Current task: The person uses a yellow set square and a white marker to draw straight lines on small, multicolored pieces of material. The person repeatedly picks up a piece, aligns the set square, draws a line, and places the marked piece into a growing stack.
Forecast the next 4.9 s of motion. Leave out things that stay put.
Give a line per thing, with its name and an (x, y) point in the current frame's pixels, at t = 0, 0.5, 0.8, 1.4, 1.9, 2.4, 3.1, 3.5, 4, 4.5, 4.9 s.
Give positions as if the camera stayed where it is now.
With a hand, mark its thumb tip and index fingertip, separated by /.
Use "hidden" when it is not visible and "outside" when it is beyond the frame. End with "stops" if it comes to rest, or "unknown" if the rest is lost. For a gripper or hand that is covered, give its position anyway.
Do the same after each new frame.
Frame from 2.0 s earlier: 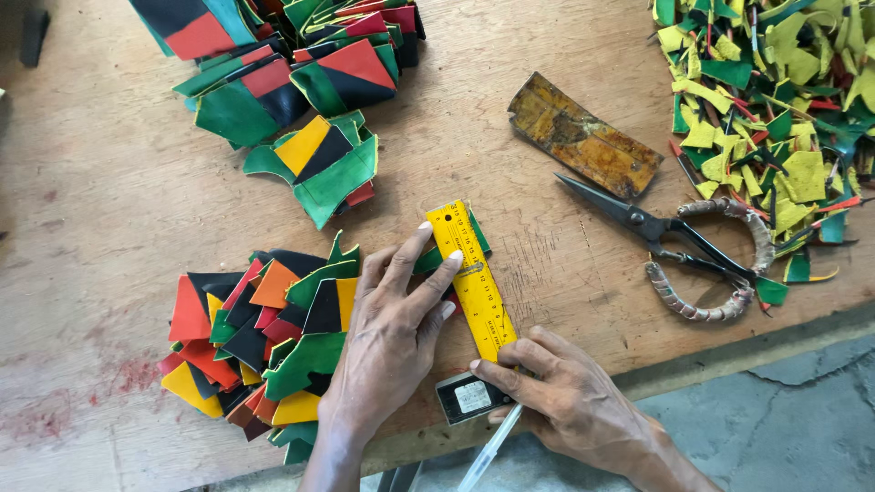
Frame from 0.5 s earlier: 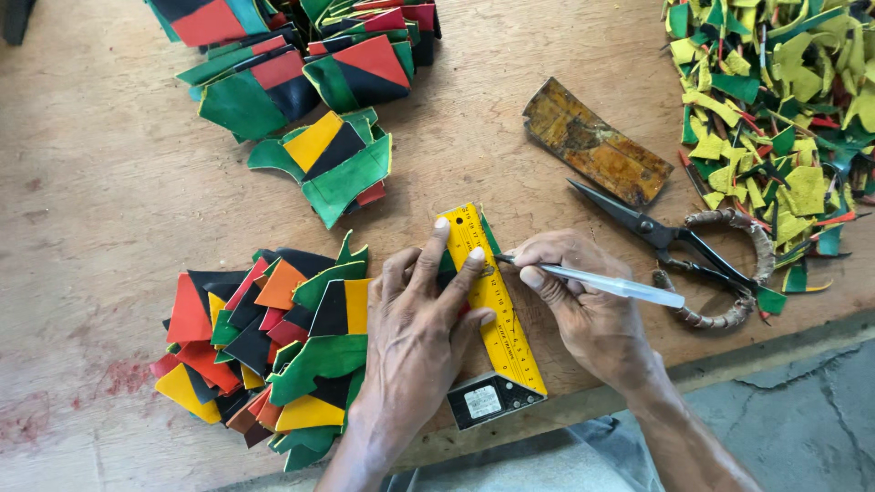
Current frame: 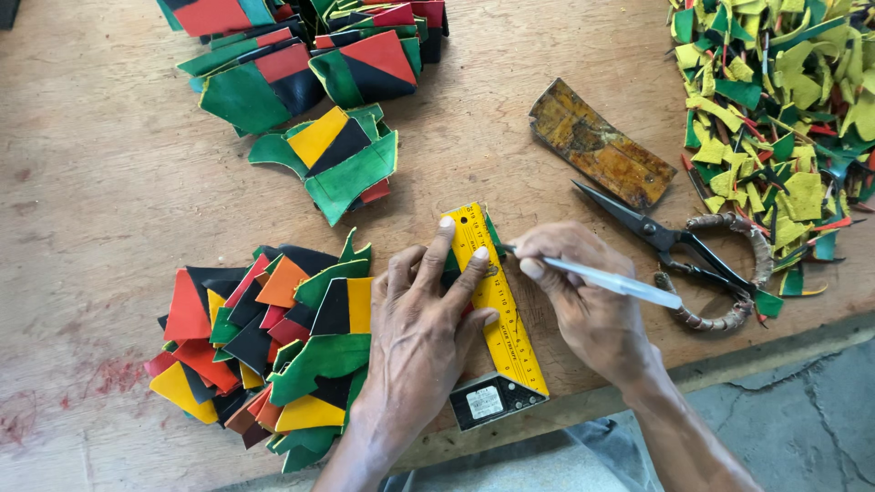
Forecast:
yellow set square: (496, 306) (496, 305) (498, 307) (498, 309) (503, 304) (559, 268) (556, 271) (559, 262) (557, 262) (554, 261) (558, 268)
white marker pen: (595, 276) (588, 265) (593, 294) (598, 289) (499, 416) (558, 376) (559, 375) (563, 368) (561, 372) (557, 372) (560, 395)
green, black and red patchwork piece: (461, 267) (460, 265) (462, 266) (460, 267) (457, 279) (488, 281) (342, 155) stops
green, black and yellow patchwork piece with jagged end: (331, 325) (331, 325) (331, 325) (331, 325) (331, 325) (331, 325) (331, 325) (357, 323) (362, 327) (440, 316) (464, 278)
left hand: (490, 318)/(481, 257) (491, 320)/(481, 257) (490, 321)/(483, 260) (493, 319)/(482, 260) (465, 311)/(435, 236) (473, 304)/(472, 275) (340, 295)/(340, 261) (341, 332)/(358, 264) (342, 327)/(351, 290) (432, 291)/(413, 260) (467, 341)/(447, 262)
right hand: (521, 265)/(515, 255) (520, 256)/(519, 247) (528, 282)/(525, 269) (532, 279)/(528, 269) (513, 432)/(496, 367) (563, 378)/(546, 322) (542, 383)/(537, 322) (543, 375)/(540, 315) (538, 377)/(535, 317) (537, 375)/(535, 314) (543, 381)/(540, 324)

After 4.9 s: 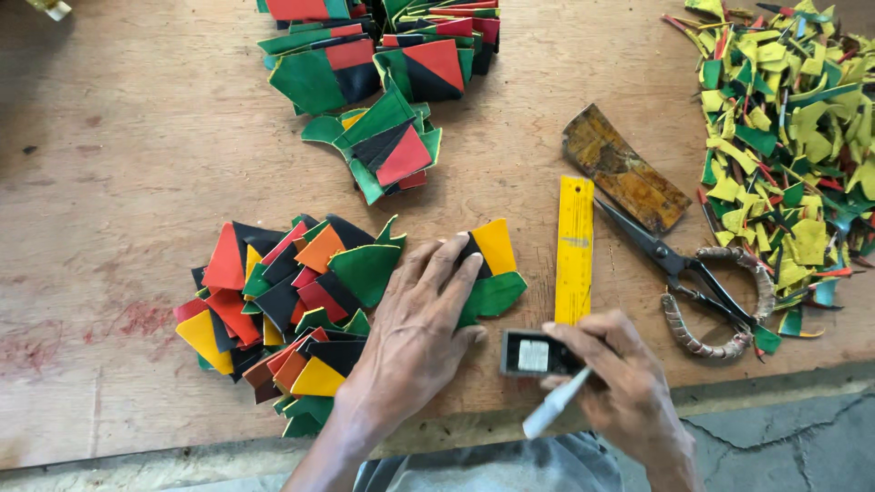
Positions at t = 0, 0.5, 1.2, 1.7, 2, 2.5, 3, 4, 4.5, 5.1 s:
yellow set square: (573, 276) (498, 301) stops
white marker pen: (562, 396) (497, 437) (500, 435) (500, 434) (501, 433) (505, 435) (506, 438) (602, 327) (613, 327) (590, 255)
left hand: (481, 331)/(474, 253) (459, 311)/(482, 250) (460, 311)/(492, 253) (463, 312)/(494, 251) (479, 314)/(495, 252) (477, 315)/(496, 252) (498, 314)/(492, 256) stops
right hand: (545, 383)/(551, 326) (498, 422)/(484, 366) (492, 415)/(485, 356) (494, 413)/(487, 357) (496, 414)/(487, 358) (499, 414)/(490, 358) (498, 426)/(491, 362) (535, 304)/(538, 289) (541, 315)/(545, 301) (525, 241)/(529, 230)

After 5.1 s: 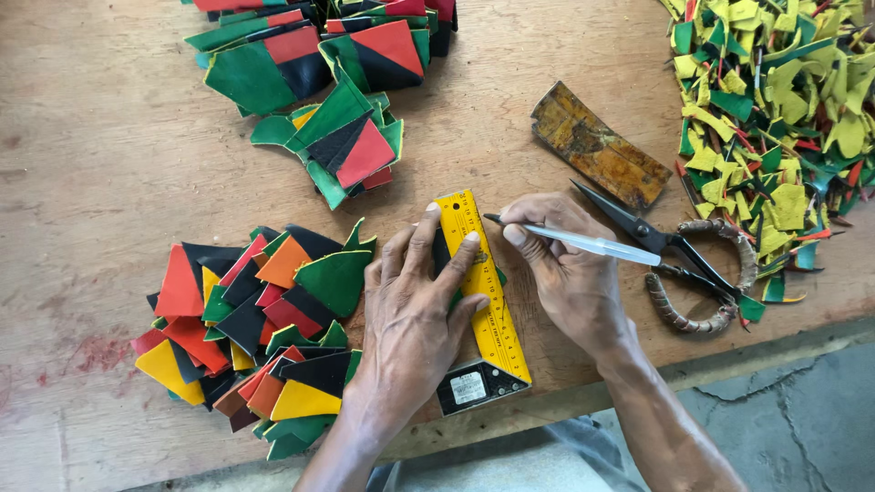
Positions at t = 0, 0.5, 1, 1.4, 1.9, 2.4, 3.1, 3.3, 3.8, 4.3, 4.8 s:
yellow set square: (485, 291) (485, 293) (508, 282) (555, 263) (554, 274) (468, 315) (476, 302) (479, 303) (489, 296) stops
white marker pen: (574, 239) (597, 228) (501, 391) (559, 372) (600, 424) (477, 451) (479, 448) (482, 447) (488, 441) stops
green, black and yellow patchwork piece with jagged end: (458, 267) (458, 270) (466, 278) (475, 305) (472, 281) (482, 270) (492, 269) (483, 267) stops
left hand: (482, 306)/(471, 242) (483, 307)/(474, 244) (458, 295)/(450, 222) (456, 303)/(467, 228) (445, 282)/(428, 265) (445, 310)/(435, 261) (446, 325)/(449, 249) (443, 314)/(440, 242) (454, 318)/(476, 256) stops
right hand: (506, 230)/(509, 219) (520, 236)/(523, 239) (514, 399)/(502, 347) (560, 380)/(543, 324) (555, 403)/(552, 343) (501, 431)/(469, 386) (496, 419)/(468, 373) (503, 419)/(474, 373) (496, 417)/(475, 367) (484, 425)/(476, 368) (484, 424)/(476, 367)

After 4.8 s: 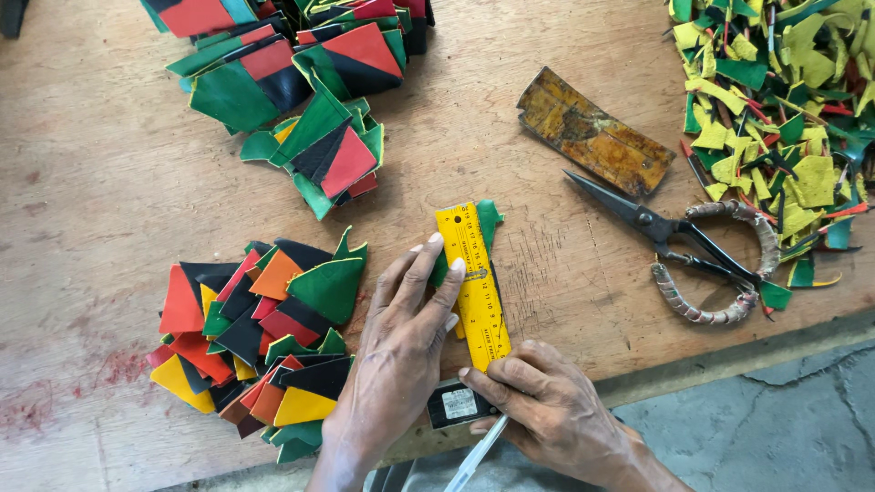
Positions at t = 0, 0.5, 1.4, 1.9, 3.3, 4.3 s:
yellow set square: (479, 303) (478, 304) (474, 313) (470, 313) (558, 280) (544, 273)
white marker pen: (480, 448) (479, 448) (611, 294) (563, 235) (547, 393) (534, 382)
green, black and yellow patchwork piece with jagged end: (465, 268) (464, 268) (462, 273) (460, 272) (467, 275) (327, 162)
left hand: (441, 324)/(460, 264) (424, 336)/(462, 262) (467, 328)/(458, 261) (463, 330)/(463, 262) (441, 317)/(415, 246) (336, 239)/(277, 149)
right hand: (477, 431)/(466, 374) (478, 430)/(465, 376) (527, 273)/(522, 261) (483, 230)/(485, 216) (551, 396)/(534, 338) (538, 393)/(523, 327)

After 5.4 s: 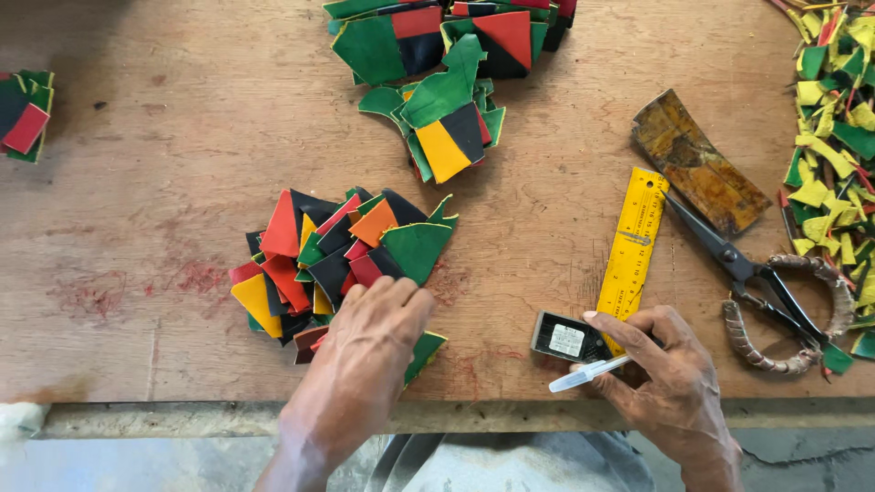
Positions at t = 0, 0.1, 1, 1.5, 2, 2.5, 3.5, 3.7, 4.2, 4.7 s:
yellow set square: (625, 268) (627, 268) (625, 270) (622, 274) (580, 282) (563, 281) stops
white marker pen: (595, 370) (596, 370) (589, 373) (588, 387) (544, 415) (535, 415) (538, 416) (538, 415) (538, 416) (584, 416)
yellow, black and green patchwork piece: (410, 347) (419, 334) (508, 283) (555, 255) (562, 244) (578, 239) (573, 234) stops
left hand: (393, 355)/(419, 323) (411, 331)/(419, 318) (456, 297)/(543, 247) (528, 301)/(544, 227) (538, 280)/(559, 205) (533, 268)/(556, 209) (535, 268)/(563, 219) (535, 267)/(563, 218) (546, 276)/(563, 219) (558, 286)/(558, 215)
right hand: (584, 378)/(590, 313) (584, 378)/(593, 313) (583, 382)/(590, 316) (607, 384)/(592, 324) (580, 398)/(559, 343) (564, 405)/(542, 344) (568, 402)/(545, 345) (568, 401)/(545, 345) (566, 402)/(545, 345) (577, 385)/(571, 350)

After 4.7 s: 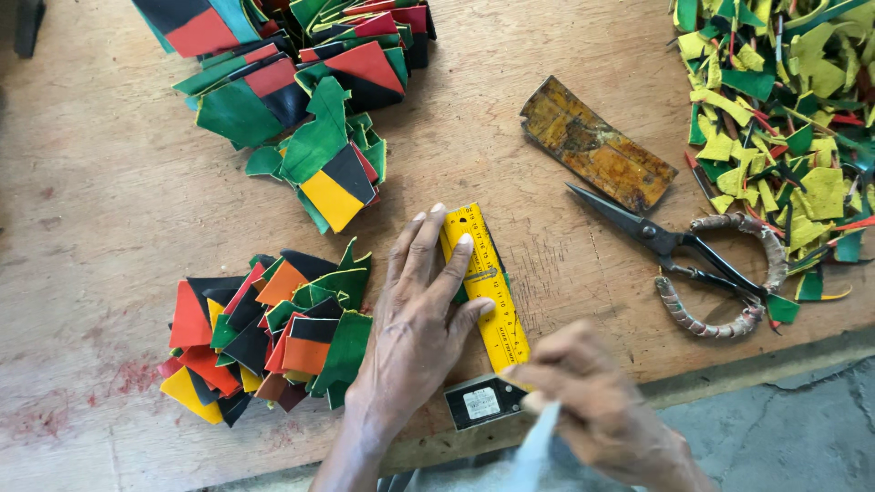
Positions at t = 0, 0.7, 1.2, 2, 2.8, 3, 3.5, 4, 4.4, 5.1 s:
yellow set square: (491, 303) (494, 307) (490, 308) (489, 312) (570, 264) (574, 264) (574, 260) (567, 268) (563, 270) (523, 292)
white marker pen: (537, 440) (615, 321) (602, 300) (582, 255) (570, 368) (571, 373) (578, 381) (583, 388) (573, 392) (533, 432)
yellow, black and green patchwork piece: (476, 260) (474, 258) (471, 259) (471, 262) (472, 271) (469, 299) (467, 344) (464, 347) (453, 305) (461, 284)
left hand: (485, 311)/(465, 240) (484, 309)/(475, 246) (484, 311)/(475, 247) (484, 313)/(473, 247) (463, 300)/(452, 223) (466, 299)/(424, 225) (464, 374)/(487, 285) (449, 392)/(487, 301) (479, 312)/(442, 246) (457, 324)/(452, 253)
right hand: (528, 406)/(510, 375) (541, 312)/(544, 301) (531, 294)/(529, 286) (512, 253)/(517, 246) (562, 396)/(553, 328) (565, 389)/(553, 327) (594, 375)/(560, 324) (590, 381)/(560, 333) (580, 382)/(554, 336) (548, 402)/(518, 364)

